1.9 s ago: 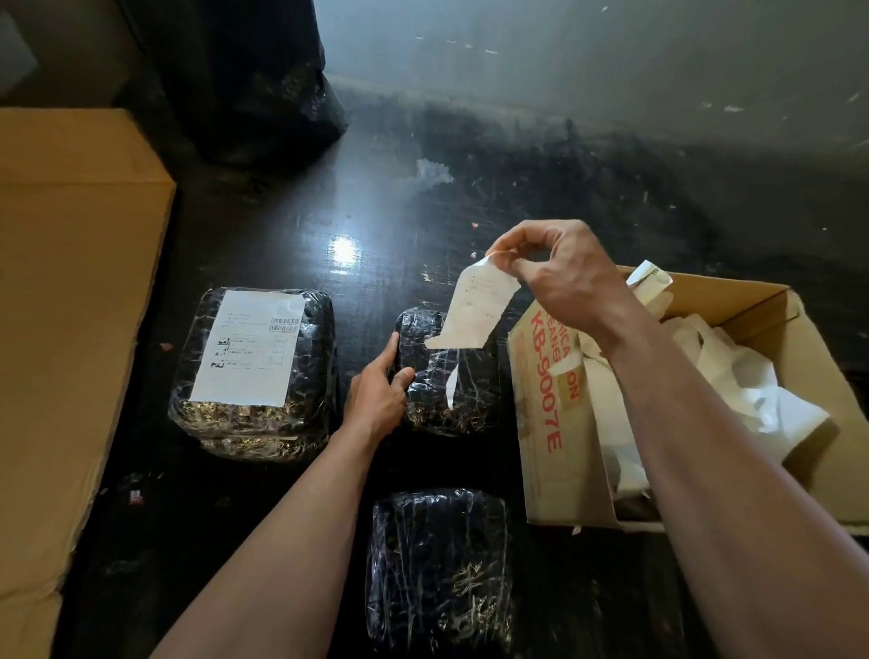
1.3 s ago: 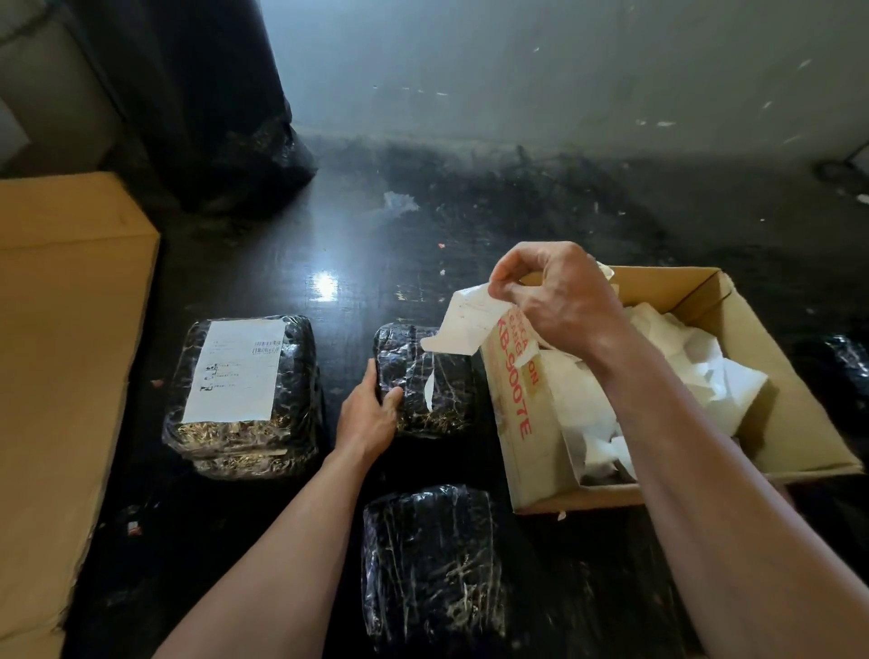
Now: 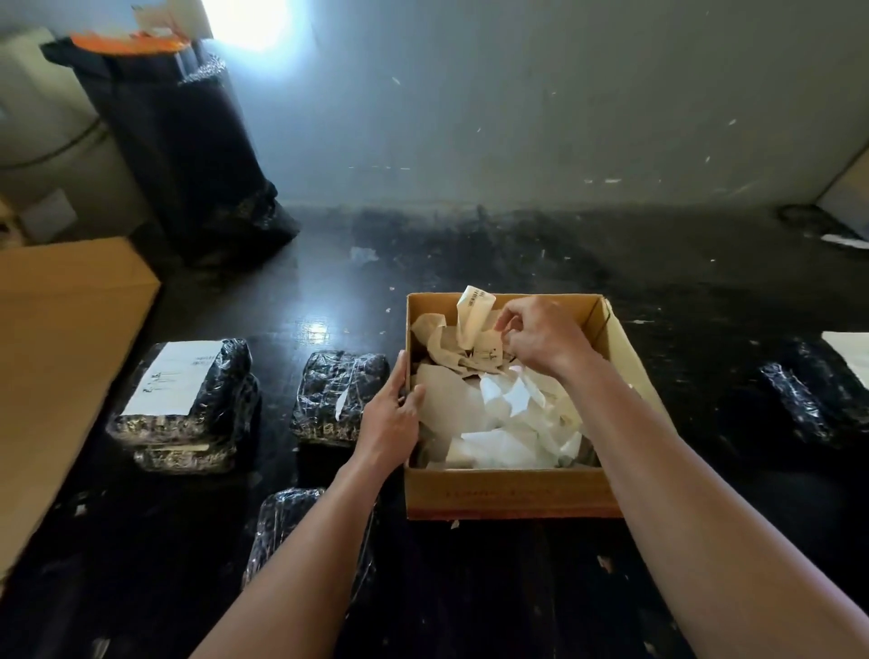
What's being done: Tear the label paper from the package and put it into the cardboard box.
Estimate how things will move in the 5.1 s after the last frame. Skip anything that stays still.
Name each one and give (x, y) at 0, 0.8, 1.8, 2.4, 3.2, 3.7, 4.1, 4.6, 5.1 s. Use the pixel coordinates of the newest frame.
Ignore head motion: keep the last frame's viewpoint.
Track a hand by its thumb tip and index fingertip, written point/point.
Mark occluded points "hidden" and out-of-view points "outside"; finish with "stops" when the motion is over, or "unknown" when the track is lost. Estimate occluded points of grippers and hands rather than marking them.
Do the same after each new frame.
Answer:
small white label scrap: (341, 404) (341, 404) (342, 397) (342, 400) (352, 338) (349, 305) (442, 345) (466, 345) (469, 340)
left hand: (419, 383)/(405, 347) (321, 393)/(319, 375) (310, 410)/(296, 381) (311, 411)/(297, 377) (310, 411)/(298, 379) (311, 390)/(299, 369) (411, 365)/(404, 343) (416, 380)/(404, 347) (417, 380)/(406, 348)
right hand: (507, 336)/(497, 329) (363, 357)/(354, 352) (337, 407)/(339, 408) (344, 390)/(344, 396) (353, 338)/(352, 342) (347, 305)/(350, 304) (441, 337)/(445, 334) (464, 338)/(475, 337) (470, 332)/(472, 334)

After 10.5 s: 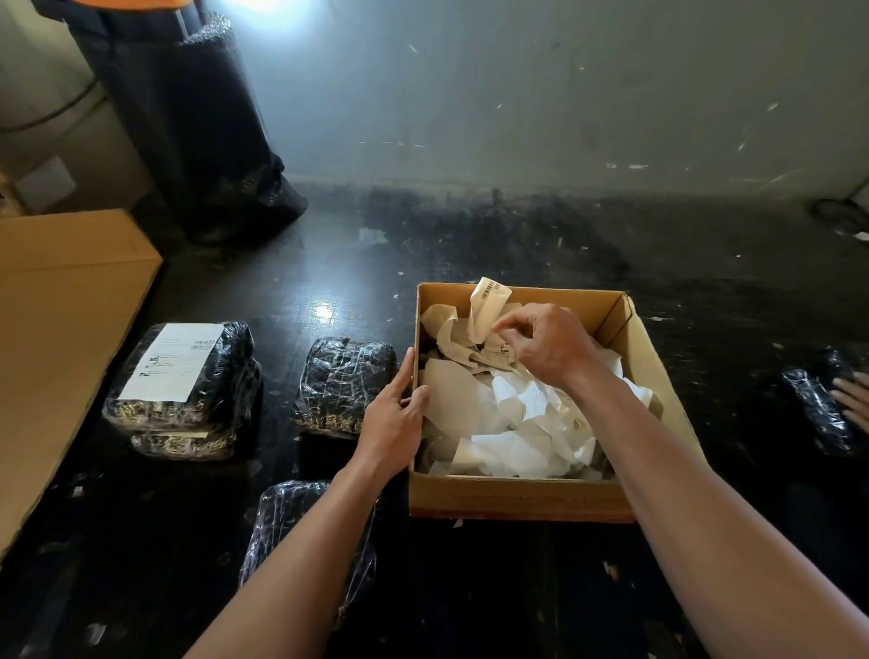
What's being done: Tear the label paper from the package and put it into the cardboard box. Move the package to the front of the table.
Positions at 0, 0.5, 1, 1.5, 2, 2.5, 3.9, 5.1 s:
white shipping label with handwriting: (172, 361) (172, 361) (172, 361) (172, 361) (172, 361) (172, 361) (170, 365) (139, 354)
left hand: (423, 381)/(414, 343) (429, 376)/(414, 336) (407, 390)/(396, 365) (190, 361)/(187, 364) (118, 359)/(132, 343) (143, 358)/(149, 322) (146, 345)/(146, 318) (146, 368)/(149, 348)
right hand: (500, 330)/(495, 324) (477, 339)/(480, 312) (422, 359)/(433, 328) (253, 351)/(284, 331) (176, 356)/(200, 344) (204, 324)/(212, 323) (181, 324)/(178, 326) (161, 323)/(165, 290)

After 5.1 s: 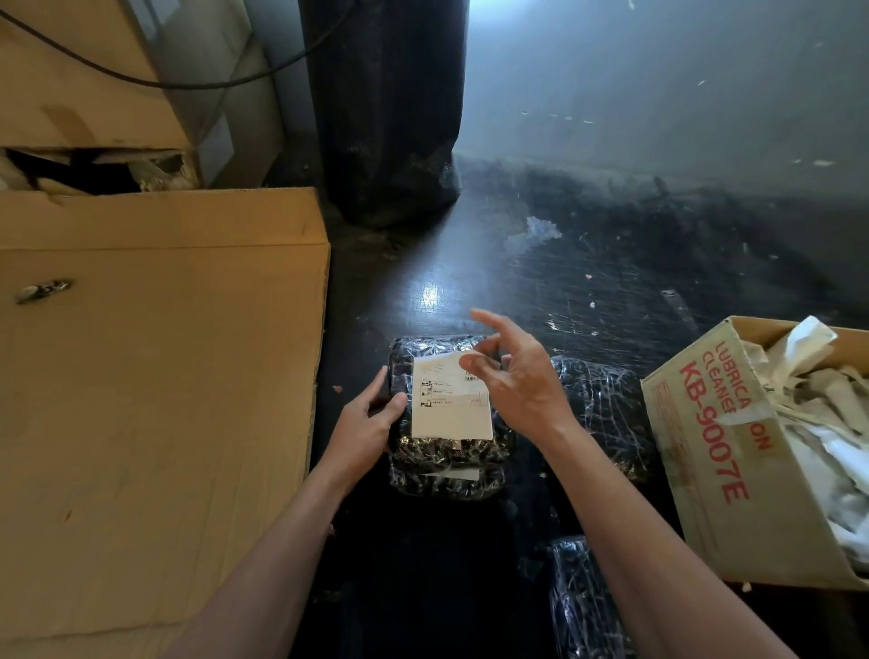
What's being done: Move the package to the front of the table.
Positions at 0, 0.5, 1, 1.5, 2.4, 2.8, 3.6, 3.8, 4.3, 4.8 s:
white shipping label with handwriting: (452, 397) (450, 395) (451, 397) (451, 401) (470, 380) (532, 386) outside outside (821, 457) (793, 453)
left hand: (405, 397)/(387, 367) (407, 400)/(390, 359) (411, 399)/(391, 359) (403, 411)/(387, 368) (409, 406)/(390, 369) (415, 398)/(395, 364) (800, 433)/(779, 445) (818, 433)/(782, 408) (803, 434)/(776, 390) (797, 432)/(769, 390)
right hand: (462, 356)/(464, 315) (468, 350)/(463, 337) (467, 349)/(461, 344) (467, 354)/(461, 350) (506, 332)/(500, 321) (577, 341)/(564, 317) outside outside (849, 419)/(849, 404) (836, 420)/(831, 402)

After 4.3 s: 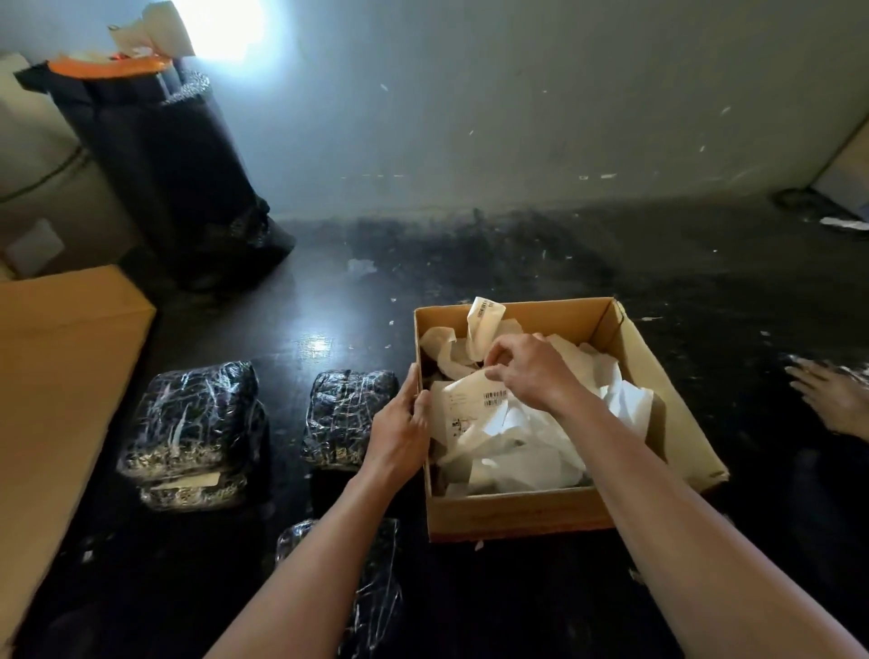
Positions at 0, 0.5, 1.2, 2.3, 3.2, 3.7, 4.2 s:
white shipping label with handwriting: (475, 408) (465, 411) (469, 406) (495, 403) stops
black plastic-wrapped package: (190, 421) (190, 421) (190, 421) (190, 421) (191, 442) (158, 557) (169, 606)
left hand: (425, 388)/(416, 358) (422, 387)/(415, 359) (434, 391)/(415, 354) (235, 444)/(240, 437) (132, 533)/(133, 499) (128, 548)/(130, 501) (125, 552)/(128, 511)
right hand: (483, 371)/(484, 360) (482, 374)/(479, 361) (491, 357)/(485, 350) (300, 394)/(313, 386) (175, 467)/(229, 419) (133, 602)/(197, 530) outside/(212, 581)

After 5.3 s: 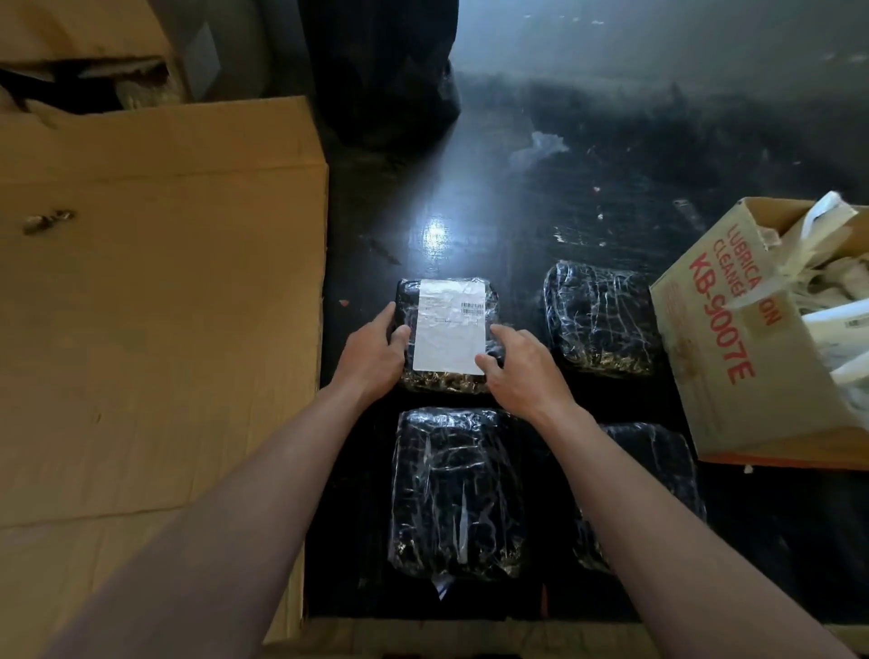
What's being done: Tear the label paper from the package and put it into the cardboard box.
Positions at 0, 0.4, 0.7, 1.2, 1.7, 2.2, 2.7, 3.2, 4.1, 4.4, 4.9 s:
white shipping label with barcode: (449, 326) (449, 326) (449, 326) (449, 323) (449, 325) (454, 324) (458, 313) (459, 307) (465, 302) stops
left hand: (406, 326)/(394, 301) (408, 302)/(389, 276) (412, 308)/(397, 273) (409, 307)/(399, 273) (410, 299)/(401, 277) (416, 293)/(406, 273) (417, 281)/(407, 262) (426, 292)/(403, 267) (421, 294)/(400, 270) (420, 292)/(399, 266) (430, 302)/(400, 277)
right hand: (480, 353)/(492, 326) (476, 315)/(487, 294) (473, 290)/(470, 280) (468, 285)/(467, 279) (460, 285)/(455, 285) (461, 288)/(458, 287) (463, 285)/(461, 285) (465, 270)/(458, 263) (480, 272)/(476, 270) stops

